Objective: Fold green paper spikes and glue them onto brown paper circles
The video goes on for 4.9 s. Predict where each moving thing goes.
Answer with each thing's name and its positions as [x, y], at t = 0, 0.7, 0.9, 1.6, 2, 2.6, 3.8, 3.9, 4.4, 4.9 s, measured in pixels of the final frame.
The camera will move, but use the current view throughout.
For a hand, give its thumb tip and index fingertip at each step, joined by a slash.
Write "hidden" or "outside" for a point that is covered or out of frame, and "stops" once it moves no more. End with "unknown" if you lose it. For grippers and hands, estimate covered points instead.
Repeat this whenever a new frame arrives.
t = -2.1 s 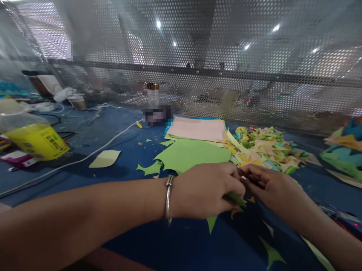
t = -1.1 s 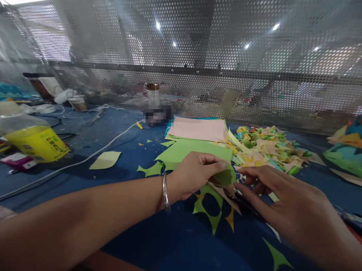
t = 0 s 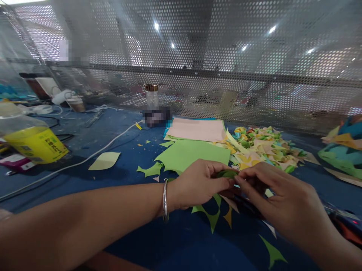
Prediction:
left hand: [240, 186]/[247, 183] [241, 185]/[251, 183] [239, 183]/[247, 184] [229, 182]/[230, 186] [229, 183]/[224, 187] [232, 185]/[238, 173] [230, 171]/[222, 168] [230, 170]/[223, 169] [233, 174]/[229, 173] [241, 184]/[234, 176]
right hand: [240, 177]/[241, 187] [242, 177]/[242, 184] [242, 178]/[245, 183] [236, 179]/[241, 188] [237, 181]/[247, 193] [233, 185]/[242, 194] [238, 180]/[230, 180] [238, 181]/[229, 180] [238, 179]/[233, 182] [237, 175]/[238, 179]

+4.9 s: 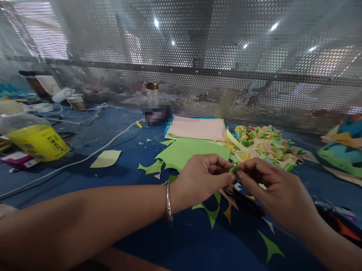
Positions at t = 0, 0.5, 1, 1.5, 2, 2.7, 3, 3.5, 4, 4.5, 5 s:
curved green paper offcut: hidden hidden hidden hidden hidden hidden hidden hidden [159, 188] [161, 198] [158, 196]
left hand: [240, 182]/[234, 174] [236, 180]/[230, 174] [242, 181]/[233, 178] [241, 174]/[235, 181] [263, 196]/[233, 184] [247, 172]/[230, 176] [245, 172]/[230, 179] [242, 181]/[226, 187] [188, 184]/[191, 179] [180, 186]/[187, 178] [177, 182]/[191, 185]
right hand: [237, 173]/[238, 177] [235, 171]/[235, 178] [236, 172]/[235, 174] [237, 172]/[237, 178] [235, 172]/[234, 180] [236, 170]/[235, 178] [233, 173]/[235, 179] [235, 170]/[238, 181] [233, 169]/[237, 180] [221, 186]/[234, 199] [222, 190]/[232, 201]

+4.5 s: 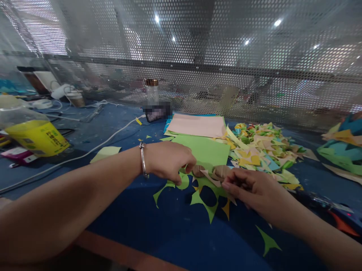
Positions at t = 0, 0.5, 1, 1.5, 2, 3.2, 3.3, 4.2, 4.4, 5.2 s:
small green paper piece: [183, 181] [183, 181] [212, 168] [216, 166] [223, 169] [229, 171] [230, 169] [225, 175] [226, 176] [226, 170]
curved green paper offcut: [159, 193] [156, 191] [171, 213] stops
left hand: [179, 182]/[186, 174] [176, 178]/[190, 181] [213, 178]/[213, 169] [228, 177]/[216, 159] [230, 173]/[220, 164] [237, 181]/[229, 172] [236, 178]/[229, 171] [227, 185]/[219, 183] [224, 185]/[215, 185] [230, 179]/[223, 172]
right hand: [220, 182]/[232, 195] [221, 186]/[231, 197] [224, 186]/[224, 192] [229, 177]/[226, 174] [231, 176]/[230, 182] [232, 170]/[234, 177] [233, 168]/[234, 176] [233, 178]/[237, 187] [233, 181]/[237, 189] [235, 172]/[236, 179]

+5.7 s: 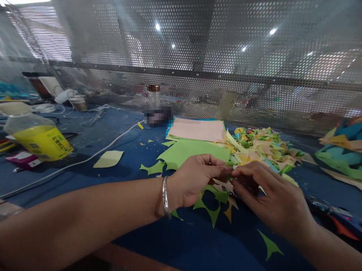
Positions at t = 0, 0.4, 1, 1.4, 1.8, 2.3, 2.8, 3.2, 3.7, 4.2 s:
small green paper piece: [231, 175] [233, 168] [236, 171] [237, 171] [236, 172] [234, 175] [232, 173] [231, 178] [232, 174] [228, 181]
left hand: [234, 170]/[223, 170] [237, 168]/[232, 166] [239, 177]/[238, 173] [237, 177]/[239, 175] [240, 181]/[235, 175] [245, 189]/[235, 172] [235, 184]/[234, 177] [217, 198]/[221, 197] [230, 186]/[229, 182] [228, 184]/[225, 168]
right hand: [236, 177]/[233, 181] [235, 176]/[234, 180] [239, 173]/[239, 179] [238, 174]/[241, 178] [237, 174]/[239, 179] [238, 173]/[237, 184] [237, 173]/[238, 182] [234, 174]/[238, 184] [236, 175]/[237, 182] [235, 178]/[235, 181]

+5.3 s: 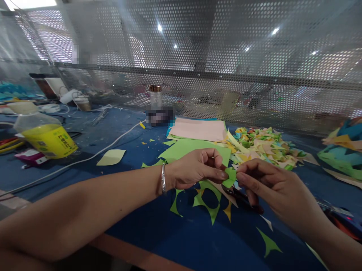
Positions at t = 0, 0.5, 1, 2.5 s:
left hand: [232, 181]/[218, 166] [235, 185]/[220, 168] [244, 182]/[226, 168] [227, 181]/[217, 162]

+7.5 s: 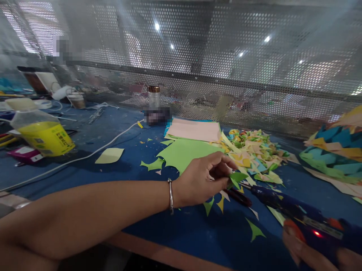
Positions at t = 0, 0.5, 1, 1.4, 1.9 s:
small green paper piece: [238, 178] [228, 175] [226, 176] stops
left hand: [233, 185]/[235, 175] [230, 183]/[225, 174] [226, 183]/[223, 175] [226, 182]/[224, 174] [228, 183]/[226, 170]

